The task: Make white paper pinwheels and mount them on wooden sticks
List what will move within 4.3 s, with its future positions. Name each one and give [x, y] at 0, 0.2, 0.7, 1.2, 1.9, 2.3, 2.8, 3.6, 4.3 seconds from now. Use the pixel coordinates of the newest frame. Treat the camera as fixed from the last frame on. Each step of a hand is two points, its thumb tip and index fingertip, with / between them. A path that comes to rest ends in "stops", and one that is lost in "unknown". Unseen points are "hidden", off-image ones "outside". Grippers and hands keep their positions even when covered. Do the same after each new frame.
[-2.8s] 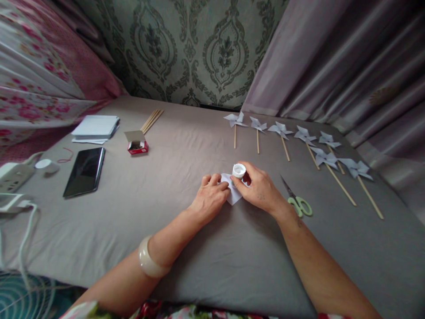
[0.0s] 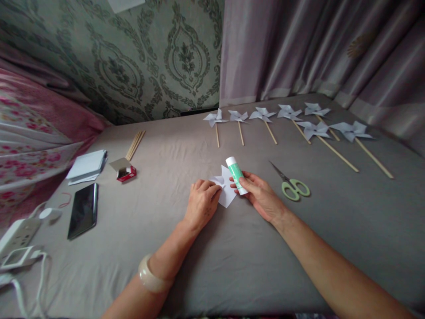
green and white glue stick: [236, 175] [237, 176] [237, 175] [239, 175] [246, 170] [245, 175] [236, 178] [220, 179] [218, 179]
right hand: [238, 178]/[235, 174] [238, 178]/[236, 174] [238, 178]/[235, 174] [240, 177]/[237, 173] [247, 174]/[244, 170] [248, 176]/[247, 171] [237, 181]/[241, 166] [222, 184]/[211, 169] [223, 183]/[205, 170]

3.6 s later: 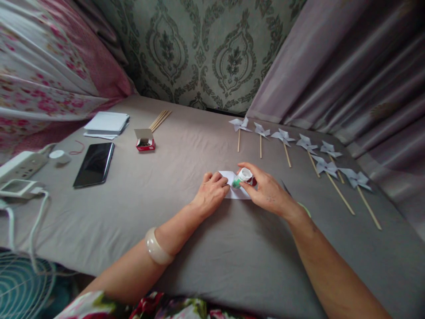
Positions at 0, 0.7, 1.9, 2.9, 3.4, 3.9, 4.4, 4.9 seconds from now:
green and white glue stick: [241, 178] [240, 177] [280, 183] [253, 198] [249, 194] [249, 191] [248, 195] [249, 194]
left hand: [226, 190]/[227, 191] [226, 190]/[227, 191] [218, 198]/[226, 191] [227, 204]/[226, 205] [236, 200]/[233, 193] [227, 195]/[228, 184] [227, 196]/[229, 195] [229, 197]/[231, 196]
right hand: [242, 184]/[236, 167] [243, 183]/[230, 166] [286, 186]/[292, 184] [241, 203]/[243, 198] [239, 197]/[243, 196] [240, 194]/[244, 194] [239, 200]/[241, 196] [239, 199]/[241, 197]

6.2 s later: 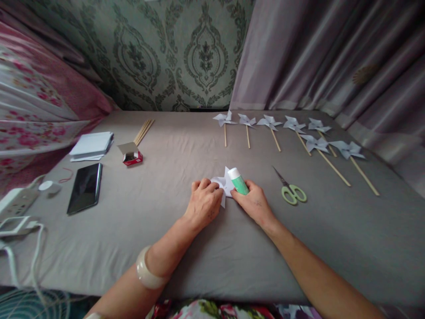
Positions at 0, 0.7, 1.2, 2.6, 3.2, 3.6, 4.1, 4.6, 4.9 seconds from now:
green and white glue stick: [239, 183] [244, 188] [236, 184] [231, 176] [237, 172] [252, 179] [253, 180] [248, 182] [249, 182]
right hand: [233, 190]/[237, 190] [243, 193]/[242, 185] [240, 186]/[234, 183] [230, 182]/[226, 174] [230, 174]/[234, 164] [256, 173]/[258, 173] [255, 175]/[250, 178] [253, 173]/[257, 180] [252, 174]/[259, 177]

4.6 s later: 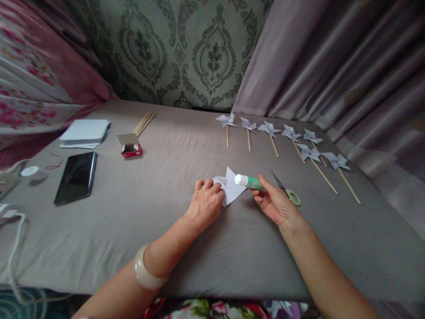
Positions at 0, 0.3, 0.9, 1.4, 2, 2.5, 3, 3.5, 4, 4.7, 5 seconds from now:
green and white glue stick: [250, 183] [252, 183] [247, 183] [244, 179] [235, 179] [234, 177] [234, 176] [236, 175] [252, 181] [249, 178] [252, 177]
right hand: [256, 174]/[259, 182] [257, 175]/[261, 179] [248, 176]/[255, 177] [236, 182]/[247, 172] [228, 184]/[234, 175] [228, 184]/[232, 173] [227, 182]/[234, 174] [231, 181]/[231, 176] [257, 177]/[257, 177] [256, 178]/[255, 178] [258, 172]/[248, 178]

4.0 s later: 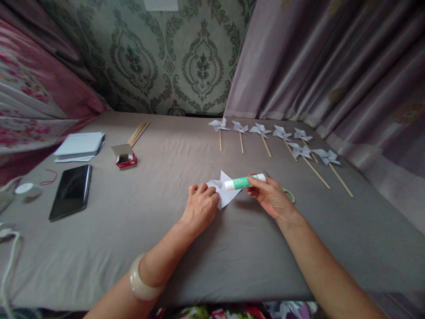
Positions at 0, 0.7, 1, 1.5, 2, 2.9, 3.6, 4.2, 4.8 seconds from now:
green and white glue stick: [244, 183] [242, 180] [244, 178] [252, 181] [238, 197] [234, 186] [231, 183] [229, 183] [238, 183]
left hand: [216, 199]/[215, 204] [217, 199]/[216, 204] [216, 199]/[216, 204] [217, 199]/[217, 203] [217, 199]/[218, 203] [215, 199]/[217, 201] [216, 199]/[220, 200] stops
right hand: [249, 179]/[250, 178] [248, 179]/[247, 179] [250, 173]/[241, 180] [253, 186]/[243, 182] [227, 208]/[227, 200] [226, 192]/[229, 192] [225, 191]/[228, 190] [224, 192]/[228, 189] [230, 187]/[233, 189]

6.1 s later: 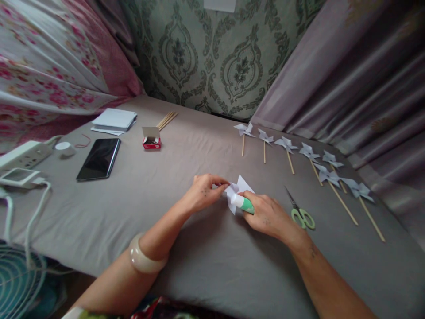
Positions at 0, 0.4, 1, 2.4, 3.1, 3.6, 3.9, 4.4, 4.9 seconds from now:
green and white glue stick: [244, 204] [237, 199] [274, 194] [256, 197] [263, 194] [270, 192] [275, 191] [277, 192] [264, 194]
partly folded white paper pinwheel: [234, 191] [232, 190] [242, 193] [240, 194] [240, 193] [238, 195] [240, 196] stops
left hand: [227, 186]/[230, 187] [217, 170]/[220, 173] [232, 193]/[233, 195] [232, 198]/[236, 198] [228, 194]/[232, 194] [226, 189]/[231, 190] [227, 188]/[231, 187] [230, 191]/[232, 189] [241, 202]/[237, 198]
right hand: [250, 210]/[238, 200] [242, 205]/[238, 202] [262, 201]/[258, 196] [248, 202]/[248, 199] [262, 202]/[263, 192] [267, 198]/[267, 188] [272, 193]/[265, 185] [267, 201]/[270, 198] [257, 201]/[260, 196]

